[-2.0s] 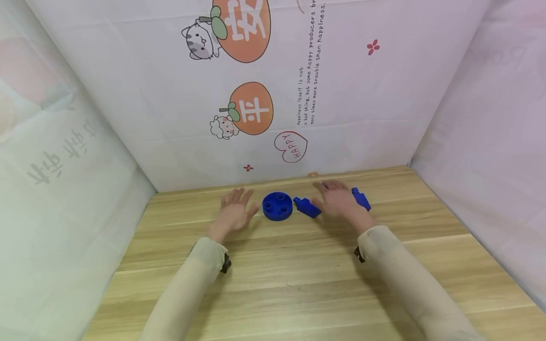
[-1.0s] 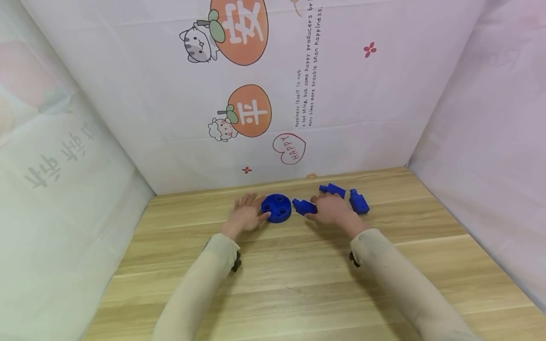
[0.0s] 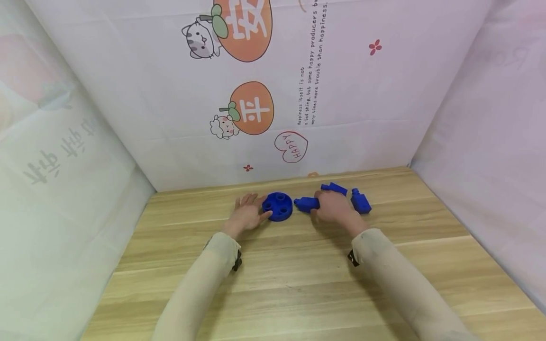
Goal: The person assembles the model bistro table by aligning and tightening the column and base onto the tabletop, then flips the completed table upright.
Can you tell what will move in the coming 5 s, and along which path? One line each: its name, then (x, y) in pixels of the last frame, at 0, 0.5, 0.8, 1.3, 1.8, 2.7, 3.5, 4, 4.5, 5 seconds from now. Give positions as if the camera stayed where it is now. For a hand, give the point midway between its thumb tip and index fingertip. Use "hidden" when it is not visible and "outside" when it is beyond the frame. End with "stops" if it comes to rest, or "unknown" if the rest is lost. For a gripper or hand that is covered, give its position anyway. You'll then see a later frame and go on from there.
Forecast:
blue table leg: (307, 204) (307, 198) (303, 195) (297, 193) (289, 195) (286, 199) (283, 202) (279, 200) (280, 198) (284, 197)
right hand: (319, 206) (314, 195) (310, 192) (301, 190) (293, 196) (291, 197) (287, 203) (284, 200) (285, 196) (288, 197)

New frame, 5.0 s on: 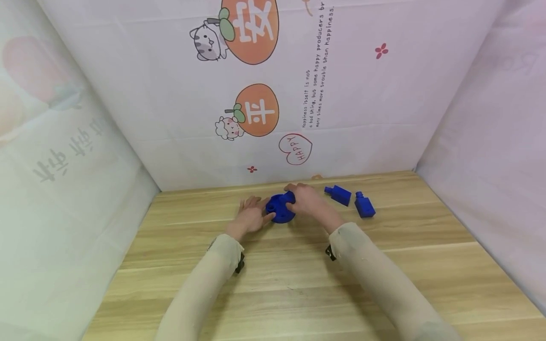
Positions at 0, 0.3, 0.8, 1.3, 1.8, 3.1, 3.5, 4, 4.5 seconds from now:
blue table leg: (288, 199) (289, 201) (290, 205) (290, 205) (290, 205) (284, 207) (279, 207) (276, 208) (274, 207)
right hand: (291, 198) (294, 201) (293, 204) (294, 205) (304, 205) (334, 203) (343, 203) (348, 202) (350, 204)

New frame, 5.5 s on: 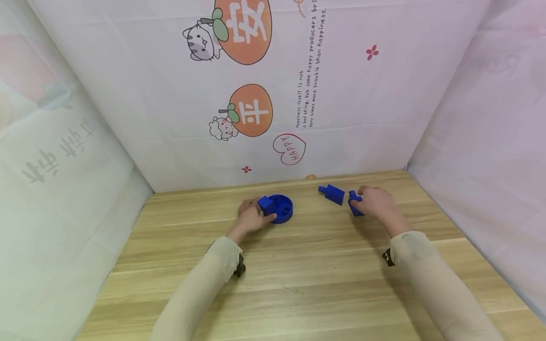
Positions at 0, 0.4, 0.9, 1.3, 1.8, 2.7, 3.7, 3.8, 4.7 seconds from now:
blue table leg: (356, 204) (355, 204) (355, 202) (355, 200) (357, 196) (345, 189) (321, 196) (318, 196) (301, 198)
right hand: (361, 198) (365, 206) (366, 212) (366, 207) (366, 192) (350, 188) (328, 194) (325, 194) (307, 196)

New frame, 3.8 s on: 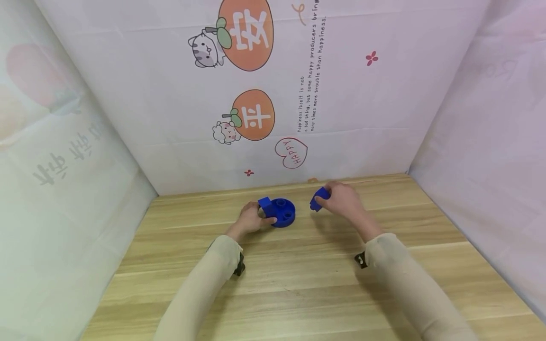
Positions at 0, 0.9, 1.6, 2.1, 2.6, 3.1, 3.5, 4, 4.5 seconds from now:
blue table leg: (319, 198) (303, 200) (293, 201) (289, 200) (289, 199) (291, 201) (293, 203) (290, 207) (285, 208)
right hand: (326, 197) (308, 198) (298, 200) (294, 197) (295, 198) (296, 199) (297, 203) (294, 207) (287, 205)

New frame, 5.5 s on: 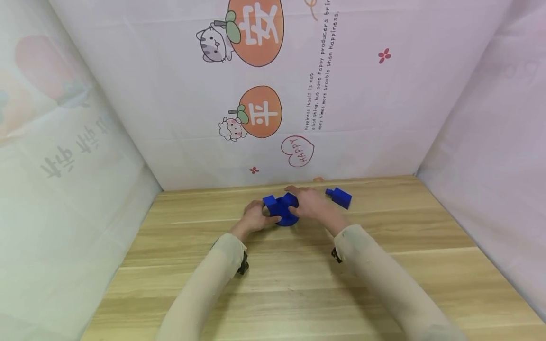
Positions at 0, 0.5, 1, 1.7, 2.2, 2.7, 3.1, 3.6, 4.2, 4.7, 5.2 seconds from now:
blue table leg: (271, 205) (272, 204) (272, 205) (271, 204) (271, 204) (271, 205) (272, 204) (271, 203) (268, 199) (270, 195) (272, 193)
blue table leg: (289, 202) (292, 199) (296, 202) (295, 205) (296, 205) (296, 206) (297, 207) (294, 208) (287, 208) (282, 210) (278, 209)
right hand: (293, 200) (296, 197) (299, 202) (299, 206) (300, 207) (303, 206) (317, 208) (320, 209) (325, 206) stops

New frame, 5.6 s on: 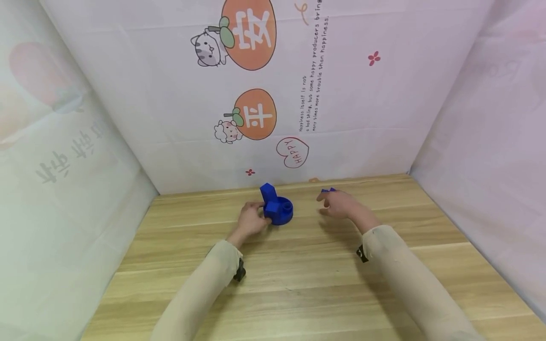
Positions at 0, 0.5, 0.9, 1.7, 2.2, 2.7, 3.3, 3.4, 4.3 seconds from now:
blue table leg: (330, 190) (330, 190) (330, 196) (333, 195) (333, 194) (332, 195) (327, 193) (325, 193) (314, 195)
right hand: (324, 206) (325, 207) (331, 200) (344, 195) (344, 201) (347, 202) (335, 195) (333, 194) (322, 196)

